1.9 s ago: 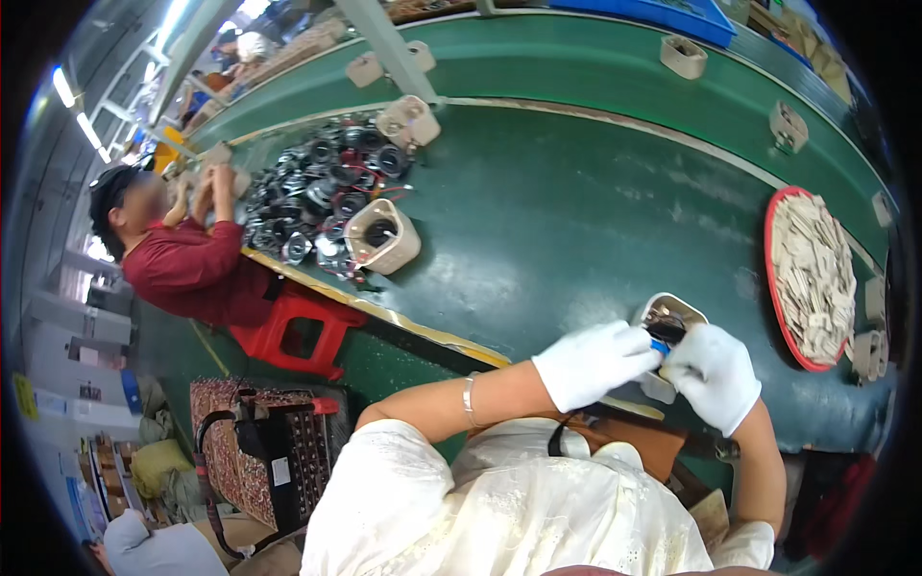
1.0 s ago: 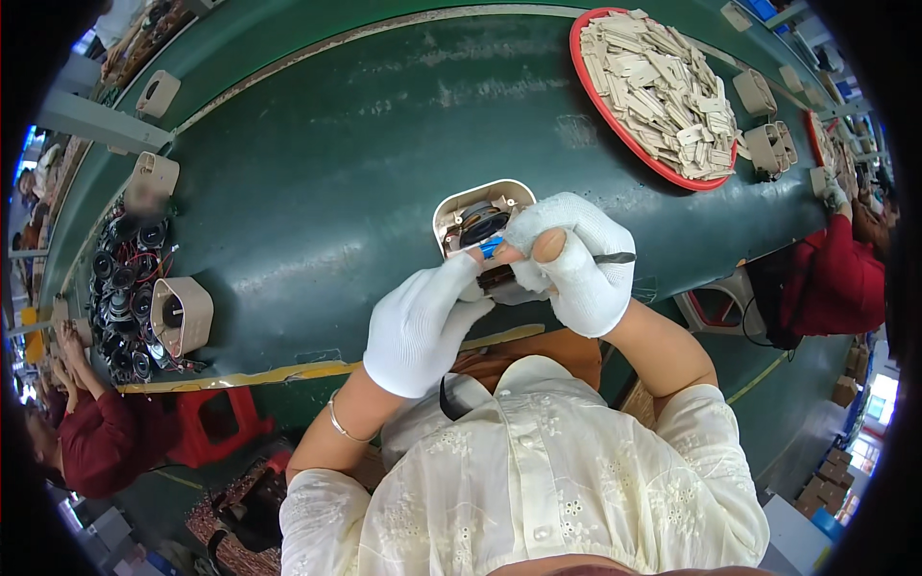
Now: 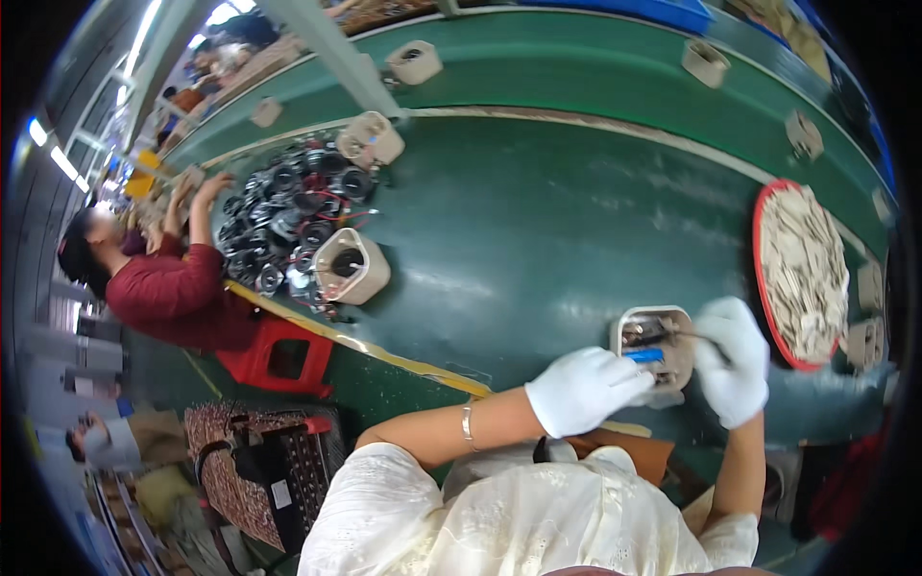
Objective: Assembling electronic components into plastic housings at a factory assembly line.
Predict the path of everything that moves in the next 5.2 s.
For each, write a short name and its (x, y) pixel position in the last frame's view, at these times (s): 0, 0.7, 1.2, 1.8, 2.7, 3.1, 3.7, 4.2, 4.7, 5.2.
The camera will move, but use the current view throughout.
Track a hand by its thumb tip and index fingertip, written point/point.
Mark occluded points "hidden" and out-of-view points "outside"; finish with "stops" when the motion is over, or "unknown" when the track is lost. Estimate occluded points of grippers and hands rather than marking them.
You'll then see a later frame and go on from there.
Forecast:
beige speaker housing with blue battery: (653, 347) (634, 355) (634, 358) (632, 368) (634, 369) (645, 369) (670, 351) (667, 357) (670, 365) (665, 377)
small beige plastic strip: hidden hidden hidden (721, 338) (638, 393) (641, 392) hidden hidden hidden hidden
thin metal tool: (710, 346) hidden hidden hidden hidden hidden (654, 399) (648, 400) (708, 384) (772, 361)
left hand: (623, 398)/(641, 381) (626, 391)/(642, 372) (630, 394)/(641, 375) (633, 401)/(639, 384) (632, 400)/(656, 346) (634, 406)/(659, 356) (626, 403)/(650, 345) (619, 398)/(651, 373) (623, 403)/(633, 396) (615, 407)/(635, 392)
right hand: (690, 344)/(695, 328) (806, 274)/(811, 266) (830, 255)/(831, 239) (720, 344)/(716, 314) (653, 396)/(650, 381) (665, 394)/(653, 381) (650, 396)/(643, 386) (649, 385)/(644, 371) (633, 433)/(645, 379) (747, 324)/(738, 316)

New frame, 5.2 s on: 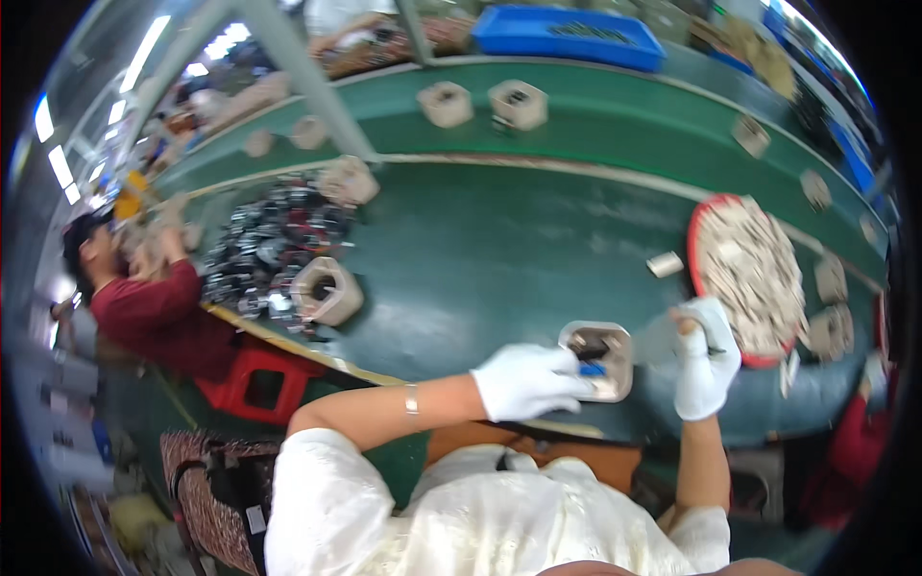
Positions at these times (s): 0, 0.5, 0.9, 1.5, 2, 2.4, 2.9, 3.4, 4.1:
beige speaker housing with blue battery: (596, 360) (612, 160) (628, 126) stops
beige speaker housing: (445, 104) (445, 104) (478, 100) (518, 230) (530, 394) (454, 410) (479, 417) (594, 358) (593, 353)
thin metal tool: (713, 351) (704, 323) (709, 343) (702, 339) (689, 335) (681, 334) (690, 334) (660, 441) hidden
left hand: (572, 408)/(589, 394) (606, 208)/(615, 170) (488, 122)/(479, 107) (513, 272)/(511, 263) (585, 337)/(581, 328) (579, 398)/(602, 393) (582, 416)/(587, 407) (534, 375)/(536, 333) (580, 401)/(587, 384)
right hand: (683, 321)/(675, 316) (680, 296)/(675, 293) (679, 320)/(675, 305) (674, 313)/(670, 288) (659, 314)/(658, 289) (651, 310)/(652, 286) (657, 310)/(655, 285) (643, 409)/(628, 386) (606, 404)/(609, 384)

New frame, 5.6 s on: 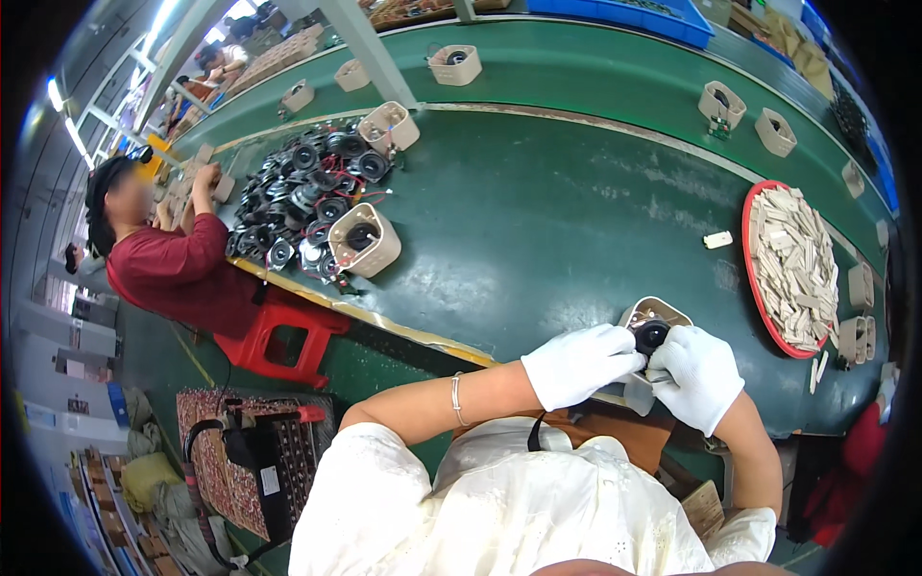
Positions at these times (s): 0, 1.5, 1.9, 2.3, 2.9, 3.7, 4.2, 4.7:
beige speaker housing: (654, 336) (670, 334) (662, 320) (664, 334) (661, 326) (664, 324) (684, 188) (746, 118)
beige speaker housing: (455, 65) (455, 65) (455, 65) (455, 65) (455, 65) (455, 65) (455, 65) (577, 69)
small beige plastic strip: (717, 239) (717, 239) (716, 246) (730, 276) (653, 366) hidden hidden hidden
thin metal tool: hidden hidden hidden hidden hidden hidden (739, 314) (681, 295)
left hand: (612, 373)/(638, 362) (650, 388)/(663, 368) (648, 375)/(658, 355) (642, 385)/(674, 339) (646, 375)/(671, 319) (632, 376)/(643, 365) (656, 232)/(681, 207) (560, 68)/(557, 57)
right hand: (659, 375)/(661, 370) (740, 235)/(737, 215) (733, 253)/(737, 247) (748, 291)/(747, 277) (677, 361)/(673, 352) (657, 379)/(654, 357) (720, 289)/(709, 275) (670, 284)/(663, 265)

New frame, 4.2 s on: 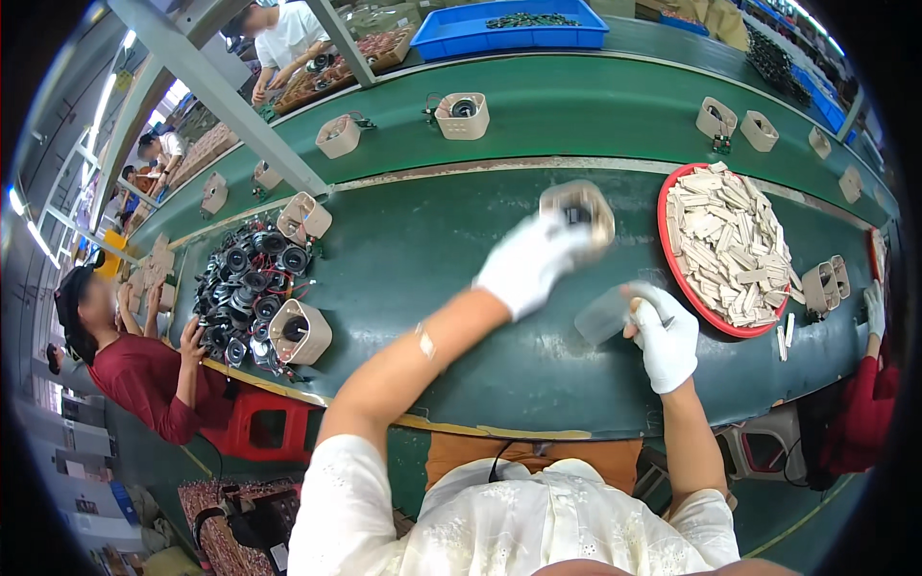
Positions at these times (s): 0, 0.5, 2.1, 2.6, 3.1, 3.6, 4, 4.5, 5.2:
beige speaker housing: (578, 216) (633, 116) (633, 116) (633, 116) (633, 116) (633, 116) (633, 116) hidden hidden
beige speaker housing: (462, 115) (465, 115) (604, 355) (597, 352) stops
thin metal tool: (666, 324) (599, 323) (670, 338) (686, 334) (702, 345) (689, 341) (676, 341) (682, 343) (685, 350)
left hand: (564, 265)/(583, 233) (448, 119)/(444, 108) (561, 413)/(575, 399) (564, 415)/(590, 397) (572, 412)/(589, 400) (564, 400)/(582, 366) (574, 416)/(589, 406) (565, 416)/(574, 401) (572, 412)/(577, 394)
right hand: (638, 306)/(625, 294) (581, 318)/(571, 300) (640, 311)/(634, 289) (657, 309)/(653, 286) (672, 316)/(672, 296) (667, 316)/(664, 291) (647, 314)/(642, 288) (657, 319)/(651, 295) (661, 325)/(657, 299)

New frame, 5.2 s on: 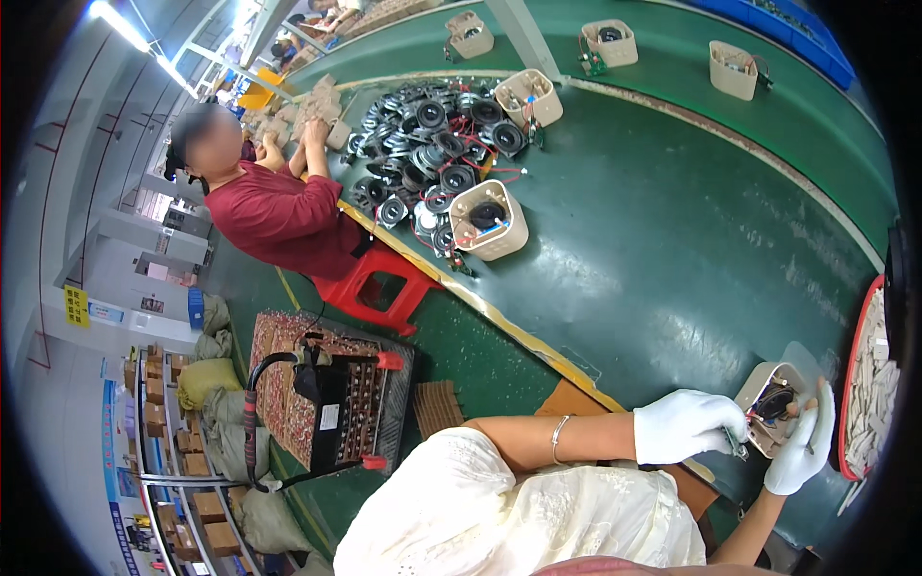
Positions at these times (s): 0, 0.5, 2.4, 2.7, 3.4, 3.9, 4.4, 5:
beige speaker housing: (774, 406) (770, 402) (770, 399) (767, 409) (767, 411) (755, 433) (744, 431) (758, 421)
thin metal tool: (810, 448) (805, 433) (804, 418) (801, 424) (792, 438) (785, 449) hidden hidden
left hand: (717, 447)/(734, 435) (318, 150)/(303, 131) (417, 185)/(401, 162) (401, 205)/(374, 172) (683, 408)/(713, 431) (741, 417)/(773, 386) (675, 439)/(722, 399) (714, 418)/(724, 409)
right hand: (811, 410)/(821, 383) (806, 395)/(818, 365) (804, 387)/(815, 356) (795, 396)/(806, 366) (790, 401)/(799, 368) (787, 416)/(794, 384) (768, 421)/(772, 389) (749, 474)/(744, 456)

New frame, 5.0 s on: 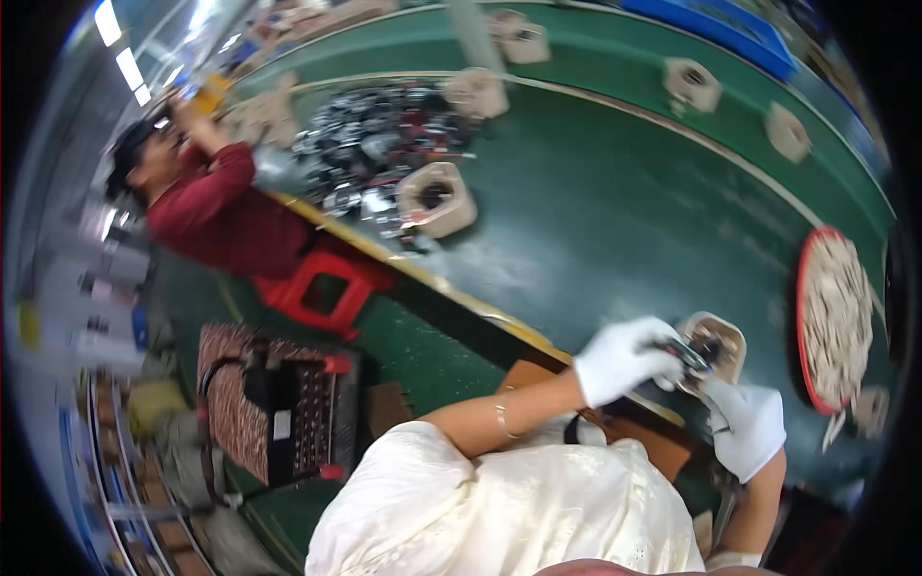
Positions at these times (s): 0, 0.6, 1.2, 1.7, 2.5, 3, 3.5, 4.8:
beige speaker housing: (709, 351) (705, 343) (719, 286) (719, 286) hidden hidden hidden hidden
black plastic headset cover: hidden hidden hidden (134, 160) (134, 160) (135, 160) (135, 160) (178, 161)
left hand: (664, 363)/(672, 354) (657, 373)/(677, 350) (306, 245)/(296, 225) (146, 202)/(131, 209) (132, 167)/(121, 167) (134, 159)/(128, 157) (130, 168)/(124, 163) (142, 175)/(128, 159)
right hand: (713, 409)/(704, 392) (701, 383)/(704, 376) (783, 367)/(800, 329) (549, 208)/(545, 183) (317, 145)/(297, 140) (156, 150)/(156, 147) (137, 147)/(131, 150) (196, 151)/(192, 141)

